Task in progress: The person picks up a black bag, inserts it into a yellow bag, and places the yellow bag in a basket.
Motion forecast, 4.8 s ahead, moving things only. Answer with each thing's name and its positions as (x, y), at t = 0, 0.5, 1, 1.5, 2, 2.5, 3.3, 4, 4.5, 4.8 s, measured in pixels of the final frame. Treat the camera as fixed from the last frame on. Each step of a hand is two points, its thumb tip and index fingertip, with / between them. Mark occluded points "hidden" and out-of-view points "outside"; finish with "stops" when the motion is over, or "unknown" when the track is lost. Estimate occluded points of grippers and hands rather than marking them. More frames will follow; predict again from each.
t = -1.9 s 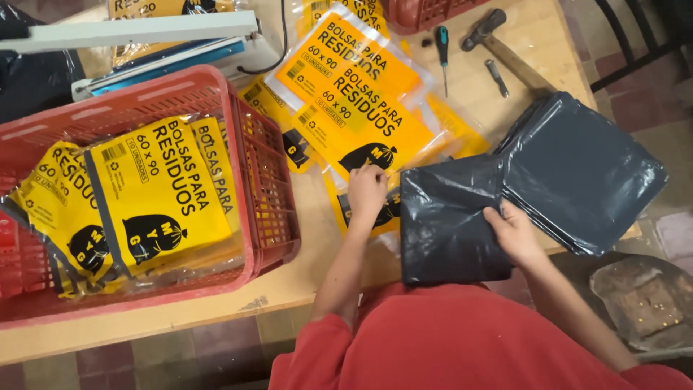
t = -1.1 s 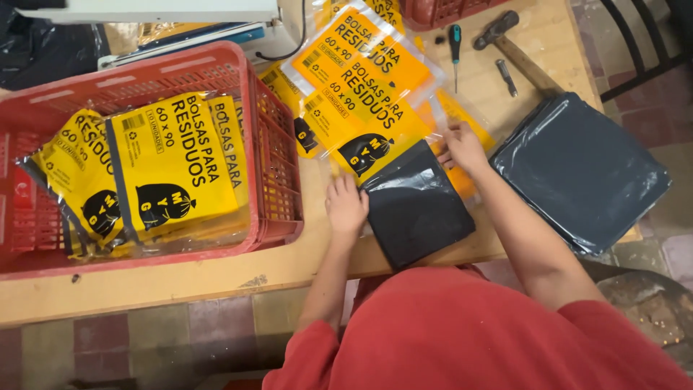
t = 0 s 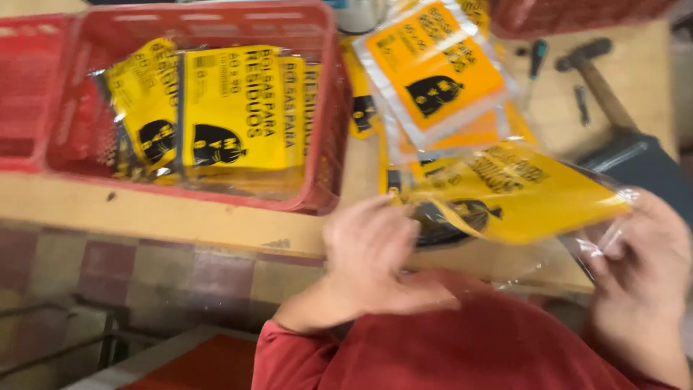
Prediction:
yellow printed packaging bag: (514, 195) (542, 185) (99, 45) (190, 114) stops
yellow printed packaging bag: (433, 67) (433, 67) (433, 67) (433, 67) (433, 67) (433, 67) (454, 77) (469, 120) (442, 144) (443, 131)
folded black bag: hidden hidden hidden (659, 234) (556, 244) (501, 241) (482, 219) (483, 126) (560, 240) (521, 228)
left hand: (460, 312)/(410, 236) (443, 158)/(479, 154) (28, 77)/(23, 78) (412, 258)/(410, 256) (534, 207)/(503, 199) (484, 162)/(487, 160) (448, 108)/(448, 111) (447, 141)/(444, 141) (482, 185)/(481, 180) (487, 187)/(480, 175)
right hand: (607, 252)/(613, 225) (630, 216)/(577, 254) (567, 142)/(552, 131) (595, 263)/(609, 240) (513, 271)/(513, 265) (540, 239)/(541, 237) (518, 205)/(513, 194) (515, 127)/(517, 117) (617, 243)/(615, 235) (539, 207)/(557, 205)

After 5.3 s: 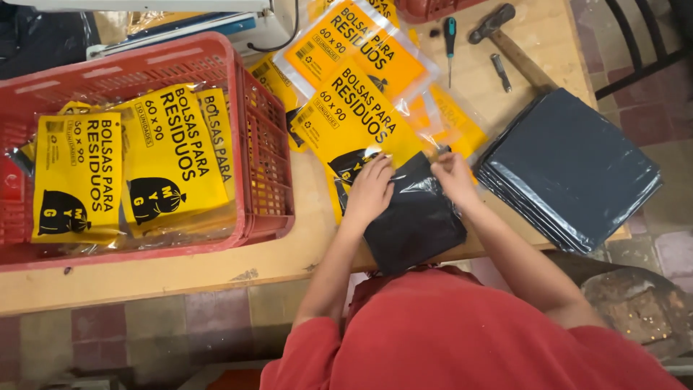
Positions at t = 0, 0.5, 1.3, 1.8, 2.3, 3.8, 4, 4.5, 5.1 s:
yellow printed packaging bag: (357, 128) (369, 130) (421, 201) (482, 199) (161, 107) (207, 162) stops
folded black bag: (414, 214) (407, 222) (437, 261) (523, 194) hidden hidden hidden hidden hidden
yellow printed packaging bag: (357, 52) (357, 52) (357, 52) (357, 52) (357, 52) (357, 52) (357, 52) (379, 65) (389, 28)
folded black bag: hidden hidden hidden hidden (583, 173) (506, 225) (479, 207) stops
left hand: (393, 182)/(393, 174) (354, 214)/(351, 207) (382, 277)/(381, 280) (384, 254)/(391, 225) (72, 173)/(79, 152) (479, 192)/(484, 181) (425, 147)/(426, 129) (393, 108)/(392, 111) (398, 60)/(399, 60)
right hand: (434, 165)/(441, 158) (432, 164)/(434, 168) (486, 257)/(485, 269) (497, 280)/(504, 279) (520, 217)/(537, 189) (530, 208)/(541, 184) (512, 206)/(515, 202) (515, 209)/(519, 192) (512, 211)/(509, 197)

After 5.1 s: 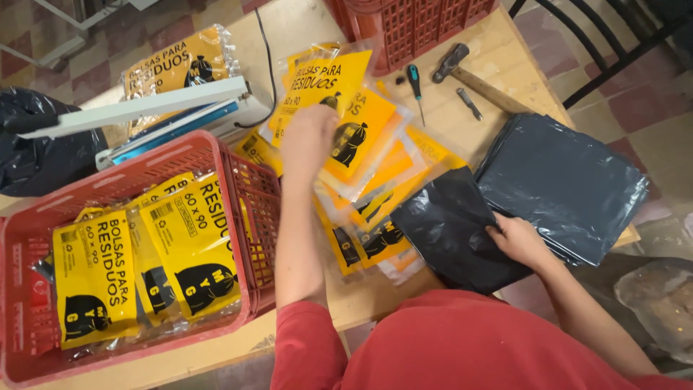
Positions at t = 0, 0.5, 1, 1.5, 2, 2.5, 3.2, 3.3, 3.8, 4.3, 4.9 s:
yellow printed packaging bag: (319, 95) (324, 159) (328, 154) (327, 155) (338, 158) (334, 168) (372, 234) (363, 238) (69, 263) (118, 250) (118, 250)
folded black bag: (460, 231) (441, 217) (394, 230) (383, 234) (389, 237) (387, 240) hidden hidden hidden hidden hidden
folded black bag: hidden hidden hidden hidden hidden hidden hidden hidden (540, 182) (540, 182) (526, 196)
left hand: (336, 119)/(338, 118) (362, 191)/(364, 192) (360, 194)/(361, 194) (319, 227)/(316, 217) (334, 229)/(334, 231) (335, 240)/(335, 243) (319, 287)/(323, 297) (367, 345)/(325, 301) outside (329, 278)/(329, 277) (437, 193)/(440, 201)
right hand: (488, 230)/(484, 216) (472, 216)/(469, 211) (400, 219)/(398, 207) (388, 165)/(390, 164) (393, 168)/(396, 167) (392, 179)/(389, 171) (439, 224)/(439, 228) (422, 222)/(436, 248) (463, 208)/(465, 191) (509, 216)/(509, 207) (481, 239)/(480, 235)

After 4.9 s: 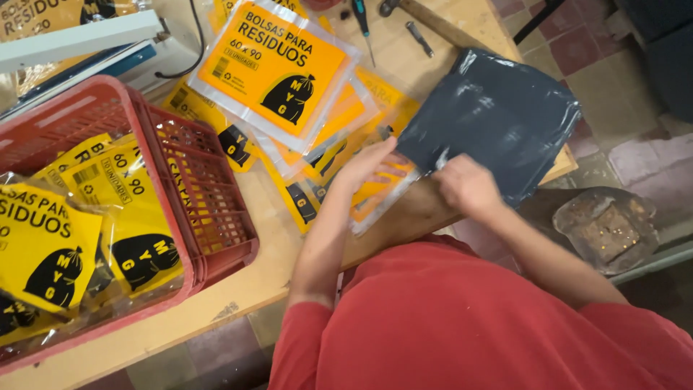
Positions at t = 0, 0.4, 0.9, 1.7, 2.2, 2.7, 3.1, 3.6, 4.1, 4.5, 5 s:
yellow printed packaging bag: (275, 74) (275, 74) (270, 63) (286, 97) (290, 100) (291, 96) (287, 90) (282, 105) (339, 169) (346, 156) (201, 195)
folded black bag: (482, 135) (409, 173) (412, 169) (381, 174) (411, 165) (401, 163) (369, 172) (357, 172) (376, 216) (373, 106) hidden
left hand: (395, 137)/(399, 147) (380, 141)/(381, 140) (301, 109)/(303, 111) (338, 145)/(326, 138) (332, 141)/(326, 144) (328, 139)/(326, 137) (325, 141)/(325, 139) (298, 176)/(282, 167) (335, 244)/(335, 236) (327, 238)/(288, 203) unknown
right hand: (441, 182)/(440, 178) (436, 165)/(437, 152) (438, 159)/(428, 152) (401, 162)/(396, 159) (446, 155)/(444, 154) (431, 155)/(431, 156) (383, 159)/(377, 147) (347, 91)/(351, 91) (406, 185)/(409, 189) (356, 190)/(380, 212) (408, 117)/(407, 111)

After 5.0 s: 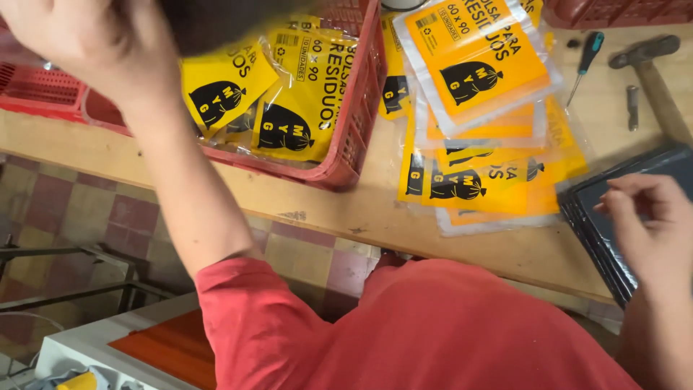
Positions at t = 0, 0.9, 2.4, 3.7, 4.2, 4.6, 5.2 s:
yellow printed packaging bag: (397, 141) (203, 74) stops
yellow printed packaging bag: (476, 60) (476, 60) (477, 50) (475, 87) (488, 84) (473, 93) (475, 196)
folded black bag: hidden (670, 224) (551, 221) (524, 207) (483, 193) (467, 195) (465, 253)
right hand: (612, 194)/(615, 188) (614, 261)/(624, 234) (575, 233)/(577, 222) (552, 213)/(550, 211) (506, 174)/(508, 169) (527, 133)/(527, 134) (514, 257)/(512, 273)

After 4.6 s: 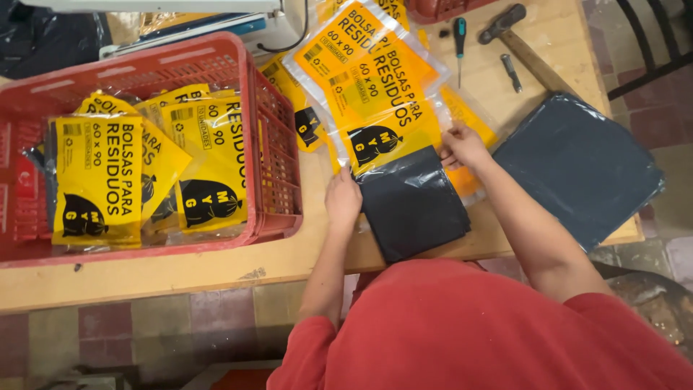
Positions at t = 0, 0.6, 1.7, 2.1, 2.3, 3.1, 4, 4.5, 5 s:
yellow printed packaging bag: (384, 108) (417, 209) (206, 139) stops
folded black bag: (414, 206) (428, 268) hidden hidden hidden hidden hidden hidden hidden
yellow printed packaging bag: (357, 46) (357, 46) (357, 46) (380, 68) (373, 72) (387, 92) (381, 110) (386, 99) (394, 89)
folded black bag: hidden hidden (596, 173) (596, 173) (592, 175) (542, 195) (520, 198) (488, 178) (442, 188)
left hand: (354, 182)/(347, 170) (376, 276)/(381, 269) (355, 187)/(354, 186) (395, 128)/(389, 117) (389, 113)/(387, 115) (401, 147)/(404, 147) (411, 157)/(410, 157) (417, 146)/(416, 147) (423, 144)/(414, 137)
right hand: (443, 132)/(446, 131) (474, 253)/(479, 268) (545, 208)/(549, 193) (552, 213)/(550, 195) (548, 211)/(544, 200) (568, 199)/(600, 187) (554, 218)/(556, 216) (510, 198)/(513, 191) (450, 198)/(448, 188)

